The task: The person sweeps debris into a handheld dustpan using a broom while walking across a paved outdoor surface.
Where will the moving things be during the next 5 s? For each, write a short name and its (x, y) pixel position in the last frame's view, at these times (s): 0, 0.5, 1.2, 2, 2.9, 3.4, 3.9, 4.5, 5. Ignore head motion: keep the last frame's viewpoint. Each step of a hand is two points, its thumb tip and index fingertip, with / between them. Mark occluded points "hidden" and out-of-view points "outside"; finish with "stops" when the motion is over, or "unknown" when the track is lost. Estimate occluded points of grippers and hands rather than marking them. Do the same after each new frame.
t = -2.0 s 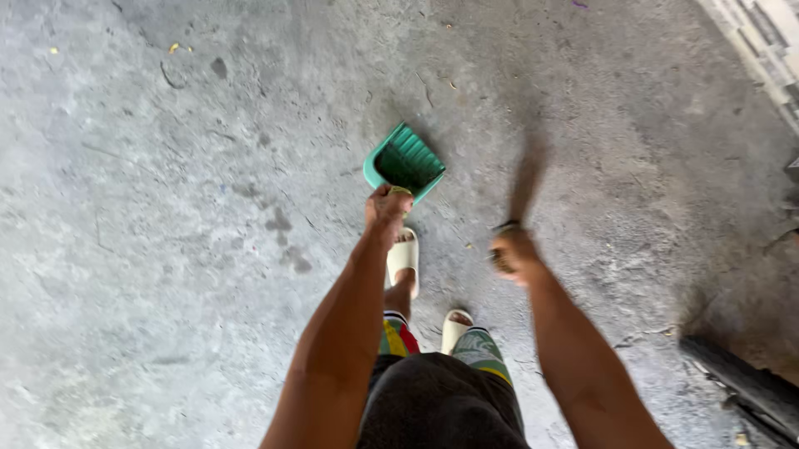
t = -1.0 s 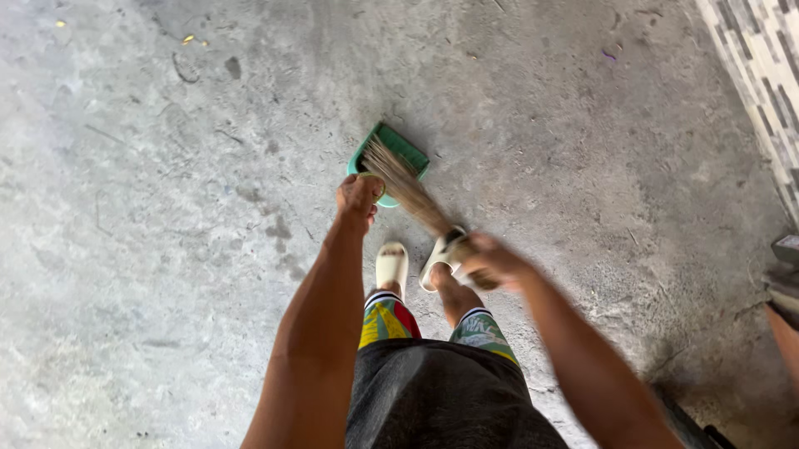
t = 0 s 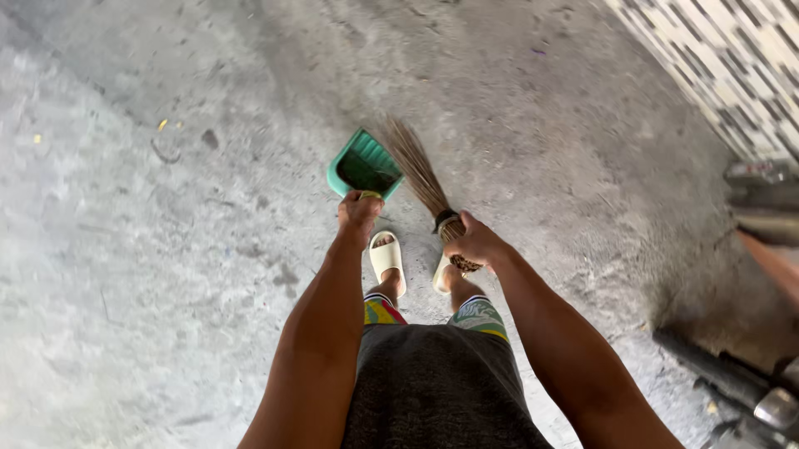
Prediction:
green dustpan: (365, 167) (486, 135) (546, 112) (669, 160) (716, 174) (680, 109) (637, 89) (572, 69) (538, 42)
stick broom: (424, 187) (588, 196) (624, 184) (680, 222) (715, 222) (659, 149) (696, 127) (628, 83) (669, 15)
left hand: (381, 202)/(373, 194) (475, 169)/(475, 162) (534, 141)/(530, 135) (627, 186)/(626, 177) (682, 199)/(679, 190) (654, 151)/(651, 144) (611, 134)/(607, 125) (578, 113)/(569, 111) (551, 80)/(543, 80)
right hand: (445, 254)/(464, 211) (590, 250)/(599, 230) (605, 232)/(605, 212) (672, 270)/(659, 257) (716, 272)/(695, 264) (650, 201)/(654, 188) (662, 165)/(665, 160) (642, 126)/(641, 109) (672, 60)/(670, 45)

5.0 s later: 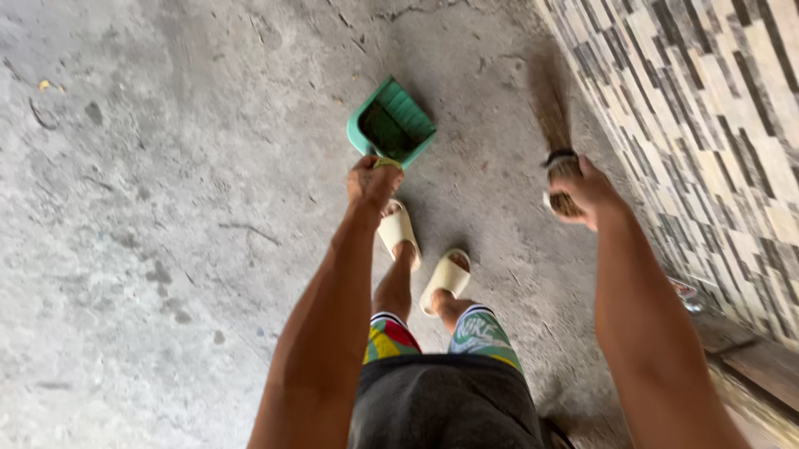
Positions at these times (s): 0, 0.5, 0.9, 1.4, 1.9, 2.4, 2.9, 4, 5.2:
green dustpan: (391, 123) (342, 101) (318, 86) (294, 115) (270, 167) (253, 197) (280, 218) (248, 349) (188, 375)
stick broom: (556, 131) (444, 104) (393, 109) (398, 21) (365, 44) (340, 158) (339, 208) (279, 224) (259, 344)
left hand: (397, 173)/(393, 169) (364, 146)/(357, 144) (350, 137)/(344, 135) (319, 153)/(313, 153) (292, 200)/(291, 199) (292, 219)/(292, 219) (328, 228)/(328, 229) (281, 356)/(280, 355) (208, 360)/(212, 362)
right hand: (540, 188)/(556, 164) (498, 180)/(513, 136) (427, 178)/(427, 147) (425, 80)/(426, 44) (436, 89)/(417, 52) (417, 173)/(404, 131) (407, 240)/(394, 209) (350, 241)/(329, 188) (311, 356)/(300, 314)

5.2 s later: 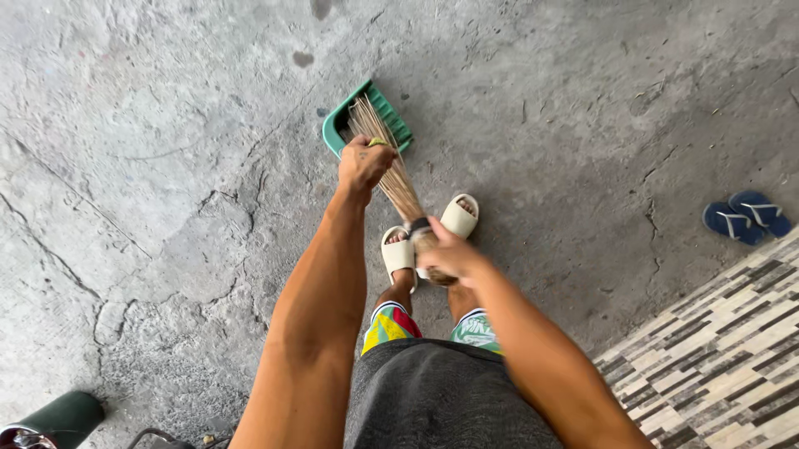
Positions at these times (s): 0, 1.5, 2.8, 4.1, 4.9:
green dustpan: (367, 123) outside outside outside outside
stick broom: (397, 187) (532, 74) outside outside outside
left hand: (393, 150)/(386, 150) (526, 24)/(517, 25) (785, 40)/(772, 36) outside outside
right hand: (423, 266)/(432, 221) (547, 154)/(548, 130) outside (795, 111)/(791, 100) outside

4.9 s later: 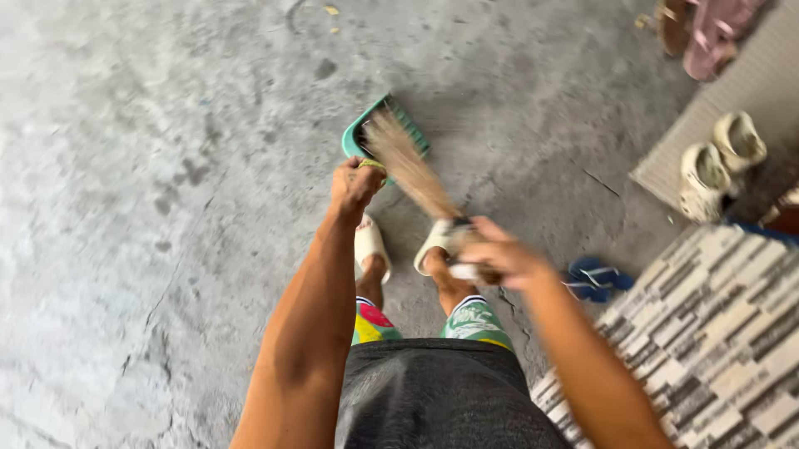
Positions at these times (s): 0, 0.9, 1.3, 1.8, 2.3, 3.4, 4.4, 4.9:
green dustpan: (385, 135) (243, 124) (196, 112) (182, 51) (160, 50) (50, 104) outside outside
stick broom: (424, 187) (415, 67) (281, 138) outside outside (186, 104) outside outside
left hand: (380, 173)/(374, 171) (249, 149)/(248, 150) (242, 136)/(238, 139) (212, 73)/(211, 79) (170, 87)/(173, 90) (83, 113)/(85, 120) (22, 29)/(28, 34) outside
right hand: (469, 257)/(459, 233) (427, 129)/(439, 96) (325, 194)/(344, 161) (375, 53)/(395, 35) outside (225, 162)/(234, 123) (118, 12)/outside outside

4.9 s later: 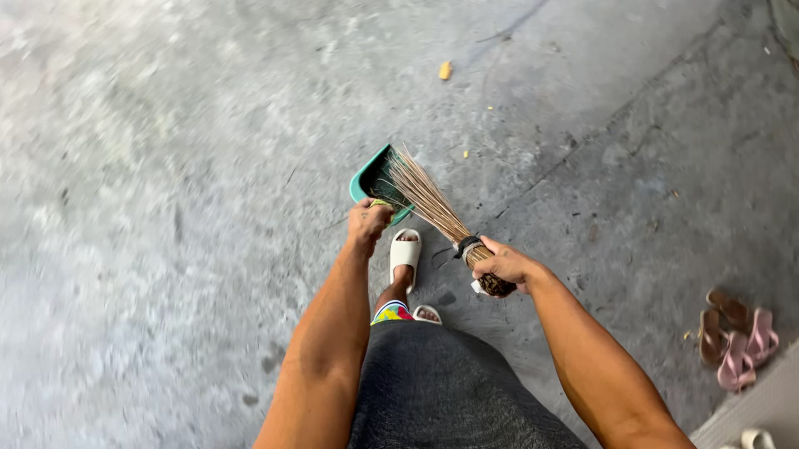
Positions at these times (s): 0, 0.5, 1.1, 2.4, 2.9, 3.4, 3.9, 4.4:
green dustpan: (382, 183) (438, 126) (454, 112) (430, 3) (441, 9) (564, 47) (702, 152) (730, 183)
stick broom: (443, 218) (558, 192) (466, 162) (514, 47) (476, 48) (589, 105) (703, 219) (774, 311)
yellow leaf: (444, 70) (444, 70) (444, 70) (444, 70) (415, 91) (496, 111) (586, 175) hidden
left hand: (389, 210)/(386, 211) (436, 150)/(432, 149) (457, 120)/(452, 121) (438, 23)/(433, 26) (438, 40)/(435, 41) (544, 62)/(541, 65) (673, 155)/(668, 155) (719, 187)/(708, 187)
right hand: (478, 275)/(485, 237) (579, 232)/(580, 220) (470, 206)/(482, 192) (503, 80)/(505, 88) (488, 89)/(503, 77) (583, 145)/(596, 145) (691, 254)/(680, 251) (733, 309)/(731, 317)

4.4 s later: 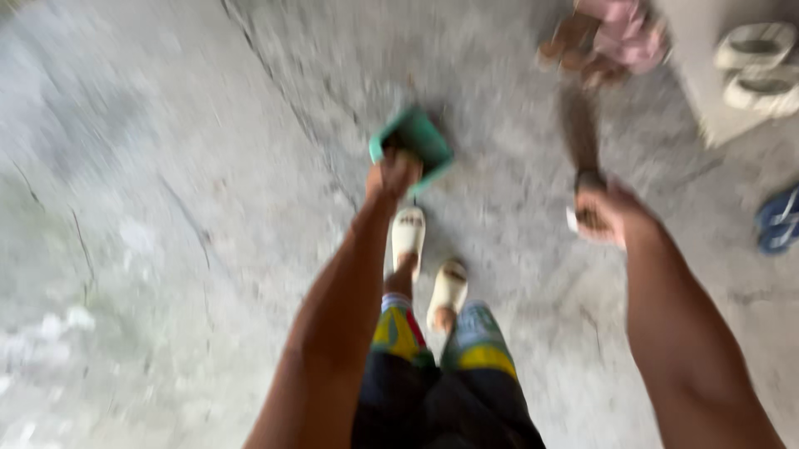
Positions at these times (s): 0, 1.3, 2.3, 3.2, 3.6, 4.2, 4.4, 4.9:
green dustpan: (412, 146) (404, 150) (400, 204) (481, 141) (571, 59) outside outside outside
stick broom: (583, 156) (494, 199) (507, 265) (526, 199) (598, 136) (562, 101) (599, 71) (624, 46)
yellow leaf: hidden (383, 155) (386, 198) (441, 149) (492, 107) (487, 73) (485, 77) (483, 66)
brown flip-flop: (603, 72) (603, 72) (603, 72) (603, 72) (603, 72) (603, 72) (603, 72) (557, 53)
brown flip-flop: (568, 37) (568, 37) (568, 37) (568, 37) (568, 37) (568, 37) (568, 37) (558, 11)
left hand: (414, 168)/(412, 168) (366, 196)/(367, 194) (375, 226)/(376, 220) (466, 171)/(463, 161) (540, 105)/(535, 100) (552, 29)/(543, 31) (545, 33)/(540, 32) (568, 8)/(553, 7)
right hand: (565, 221)/(574, 195) (505, 290)/(519, 244) (512, 341)/(520, 306) (515, 277)/(538, 241) (582, 215)/(596, 185) (545, 162)/(555, 159) (584, 151)/(605, 135) (645, 113)/(647, 101)

